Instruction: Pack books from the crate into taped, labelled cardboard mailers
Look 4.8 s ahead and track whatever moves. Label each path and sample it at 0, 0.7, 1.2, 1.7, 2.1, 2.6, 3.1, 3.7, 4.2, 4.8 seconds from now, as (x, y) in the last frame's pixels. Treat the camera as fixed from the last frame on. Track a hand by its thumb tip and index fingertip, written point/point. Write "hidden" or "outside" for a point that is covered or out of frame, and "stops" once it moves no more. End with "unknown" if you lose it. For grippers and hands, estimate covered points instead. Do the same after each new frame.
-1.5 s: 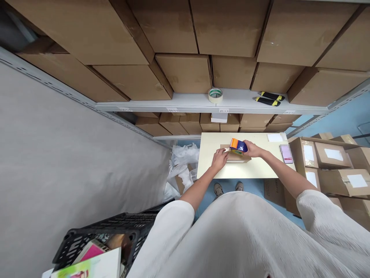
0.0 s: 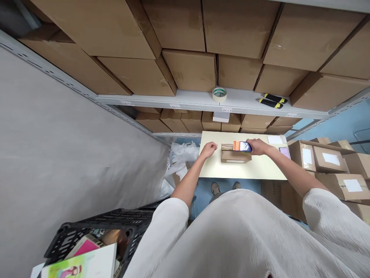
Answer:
orange and blue tape dispenser: (243, 146) (244, 147) (243, 146) (243, 146) (243, 146) (244, 148) (261, 149) (270, 153) (258, 154) (253, 153)
left hand: (216, 146)/(215, 149) (213, 149)/(213, 152) (216, 150)/(217, 152) (222, 151)/(221, 153) (221, 151)/(222, 147) (231, 158)/(228, 143) stops
right hand: (249, 153)/(247, 147) (251, 152)/(249, 147) (248, 152)/(249, 147) (246, 152)/(249, 147) (247, 153)/(248, 147) (250, 153)/(248, 148) (269, 156)/(265, 150) (279, 158)/(273, 153) (265, 159)/(261, 153) (257, 157)/(255, 155)

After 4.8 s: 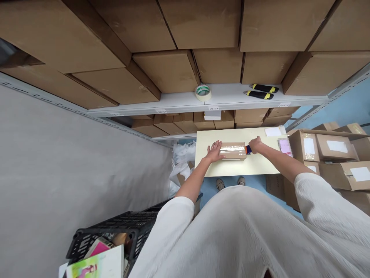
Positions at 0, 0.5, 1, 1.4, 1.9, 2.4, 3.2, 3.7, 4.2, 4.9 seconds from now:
small taped cardboard box: (232, 151) (232, 151) (232, 152) (231, 151) (232, 151) (232, 152) (231, 153) (229, 152) (224, 150) (224, 150)
orange and blue tape dispenser: (249, 149) (248, 149) (255, 151) (260, 152) (259, 145) stops
left hand: (225, 157)/(222, 141) (225, 156)/(222, 141) (225, 157)/(223, 141) (225, 156)/(222, 141) (225, 157)/(222, 141) (225, 158)/(222, 142) (220, 150)/(218, 141) (219, 148)/(223, 139) (251, 141)/(255, 136) (270, 137)/(273, 135)

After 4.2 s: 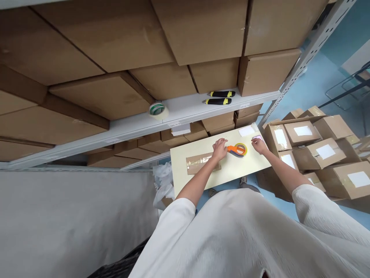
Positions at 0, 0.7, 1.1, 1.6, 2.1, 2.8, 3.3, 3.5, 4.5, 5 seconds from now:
white shipping label: (246, 130) (246, 130) (246, 128) (252, 123) (252, 123) (250, 123) (250, 124) (249, 124) (236, 127) (238, 129)
white label backing sheet: hidden hidden (245, 130) (251, 126) (251, 125) (250, 126) (250, 127) (250, 127) (249, 130) (249, 131)
left hand: (225, 148)/(228, 141) (244, 138)/(247, 135) (243, 138)/(245, 136) (251, 128)/(251, 124) (251, 129)/(250, 124) (248, 129)/(248, 125) (248, 129)/(247, 125) (246, 129)/(246, 125) (228, 131)/(230, 127) (231, 130)/(232, 127)
right hand: (253, 143)/(250, 141) (256, 128)/(256, 127) (255, 128)/(254, 127) (252, 125)/(253, 126) (253, 125)/(250, 122) (252, 126)/(249, 124) (252, 126)/(248, 124) (253, 126)/(249, 124) (256, 128)/(257, 129) (247, 134)/(246, 132)

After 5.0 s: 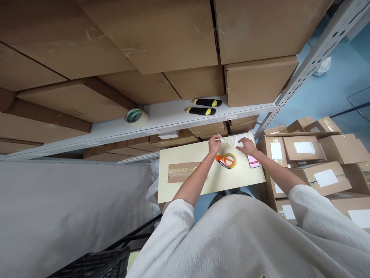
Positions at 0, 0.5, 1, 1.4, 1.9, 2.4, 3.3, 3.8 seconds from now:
white shipping label: (228, 141) (207, 148) (181, 168) (184, 173) stops
left hand: (219, 142)/(220, 138) (198, 152)/(198, 147) (170, 172)/(169, 165) (173, 174)/(171, 168) (174, 176)/(171, 165) (173, 176)/(175, 166) (176, 182)/(179, 170) (176, 181)/(176, 171)
right hand: (238, 147)/(238, 143) (217, 150)/(217, 150) (189, 167)/(192, 165) (192, 172)/(193, 168) (192, 174)/(193, 166) (192, 175)/(192, 168) (184, 183)/(192, 168) (195, 180)/(201, 168)

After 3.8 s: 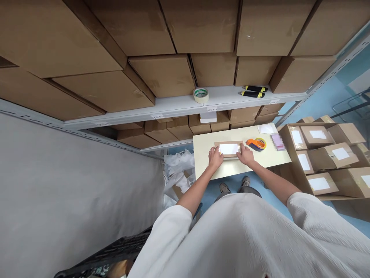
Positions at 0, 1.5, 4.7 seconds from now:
small taped cardboard box: (229, 149) (303, 139) (368, 148)
white shipping label: (228, 148) (304, 138) hidden
left hand: (221, 154)/(219, 147) (297, 144)/(295, 136) (352, 147)/(356, 138)
right hand: (238, 152)/(241, 144) (309, 148)/(322, 136) (366, 147)/(366, 144)

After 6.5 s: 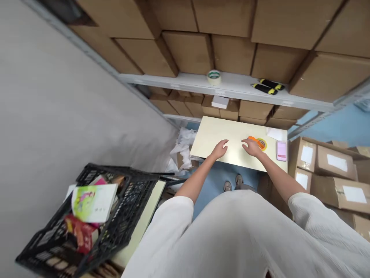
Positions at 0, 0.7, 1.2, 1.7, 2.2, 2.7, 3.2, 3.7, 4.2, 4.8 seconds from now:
orange and blue tape dispenser: (258, 143) (256, 142) (240, 120) (232, 82) stops
green and white book: (94, 203) (94, 203) (94, 203) (94, 203) (94, 203) (94, 203) (94, 203) (89, 205) (96, 202) (107, 176)
left hand: (226, 147)/(229, 141) (219, 149)/(221, 144) (222, 142)/(224, 136) (214, 142)/(216, 136) (205, 149)/(205, 142) (163, 195)/(161, 186) (101, 248)/(100, 237) (89, 229)/(87, 218) (90, 224)/(90, 214) (90, 189)/(94, 179)
right hand: (243, 145)/(241, 143) (253, 147)/(256, 144) (243, 127)/(245, 124) (234, 85)/(236, 81) (221, 112)/(216, 106) (171, 172)/(168, 172) (118, 212)/(118, 210) (102, 198)/(98, 194) (92, 198)/(96, 194) (89, 176)/(101, 171)

